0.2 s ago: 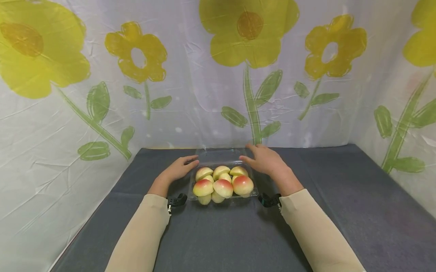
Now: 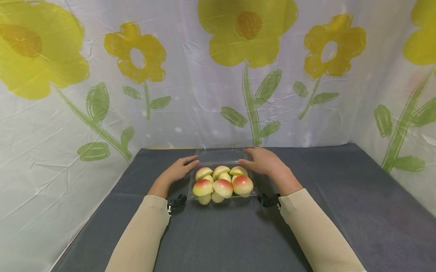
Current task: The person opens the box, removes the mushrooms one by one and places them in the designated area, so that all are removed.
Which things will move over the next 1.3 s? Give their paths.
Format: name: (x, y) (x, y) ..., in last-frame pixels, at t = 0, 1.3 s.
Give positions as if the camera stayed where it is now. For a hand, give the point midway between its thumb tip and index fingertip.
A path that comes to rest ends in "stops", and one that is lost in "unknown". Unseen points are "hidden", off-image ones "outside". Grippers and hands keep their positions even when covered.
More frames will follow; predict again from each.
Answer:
right hand: (237, 157) (234, 171)

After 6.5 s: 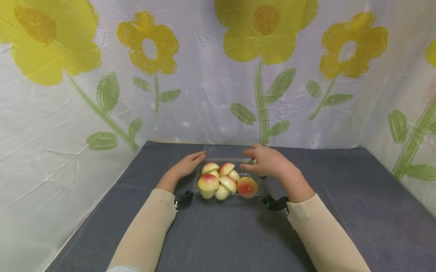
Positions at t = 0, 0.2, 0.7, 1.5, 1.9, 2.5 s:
cream toy mushroom with red-tinged cap: (225, 187) (225, 187) (225, 187) (224, 185) (227, 179) (243, 164)
right hand: (237, 162) (232, 169) (231, 187) (233, 185) (234, 178) (243, 161)

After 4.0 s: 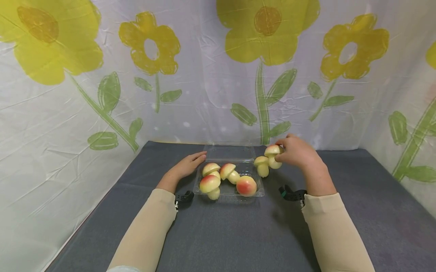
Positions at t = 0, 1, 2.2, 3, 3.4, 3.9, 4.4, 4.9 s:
cream toy mushroom with red-tinged cap: (274, 156) (281, 164) stops
cream toy mushroom with red-tinged cap: (247, 187) (247, 187) (247, 187) (247, 187) (247, 187) (245, 186) (244, 184) (240, 179)
right hand: (271, 153) (279, 161) (277, 159) (256, 159) (246, 176) (241, 182) (240, 183) (236, 179)

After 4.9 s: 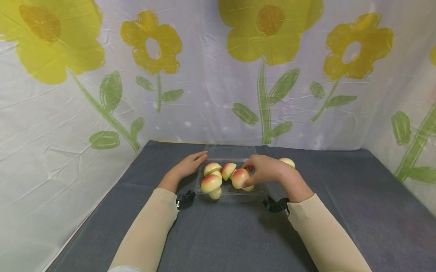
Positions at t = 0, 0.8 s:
cream toy mushroom with red-tinged cap: (242, 179) (248, 171)
right hand: (237, 179) (249, 172)

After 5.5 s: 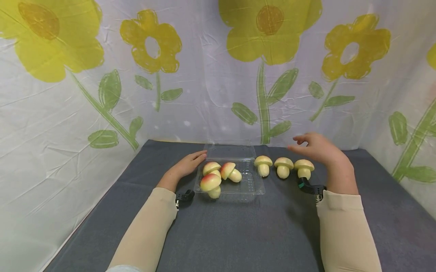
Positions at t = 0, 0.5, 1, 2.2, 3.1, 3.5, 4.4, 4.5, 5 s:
cream toy mushroom with red-tinged cap: (231, 172) (231, 172) (231, 172) (229, 172) (236, 167) (241, 164) (259, 165) (262, 165) (271, 175)
right hand: (284, 144) (257, 154) (233, 167) (225, 173) (232, 164) (237, 161) (255, 161) (259, 161) (269, 172)

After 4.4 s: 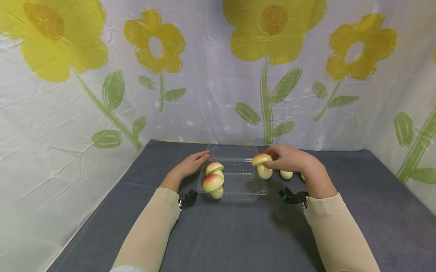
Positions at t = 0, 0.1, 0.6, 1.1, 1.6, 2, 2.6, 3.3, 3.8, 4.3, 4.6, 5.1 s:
cream toy mushroom with red-tinged cap: (263, 165) (266, 166) (274, 176) (270, 183) stops
right hand: (259, 162) (262, 162) (272, 172) (270, 182) (268, 183) (270, 185) (264, 169) (233, 172) (215, 182) (210, 184) (211, 183) (217, 177)

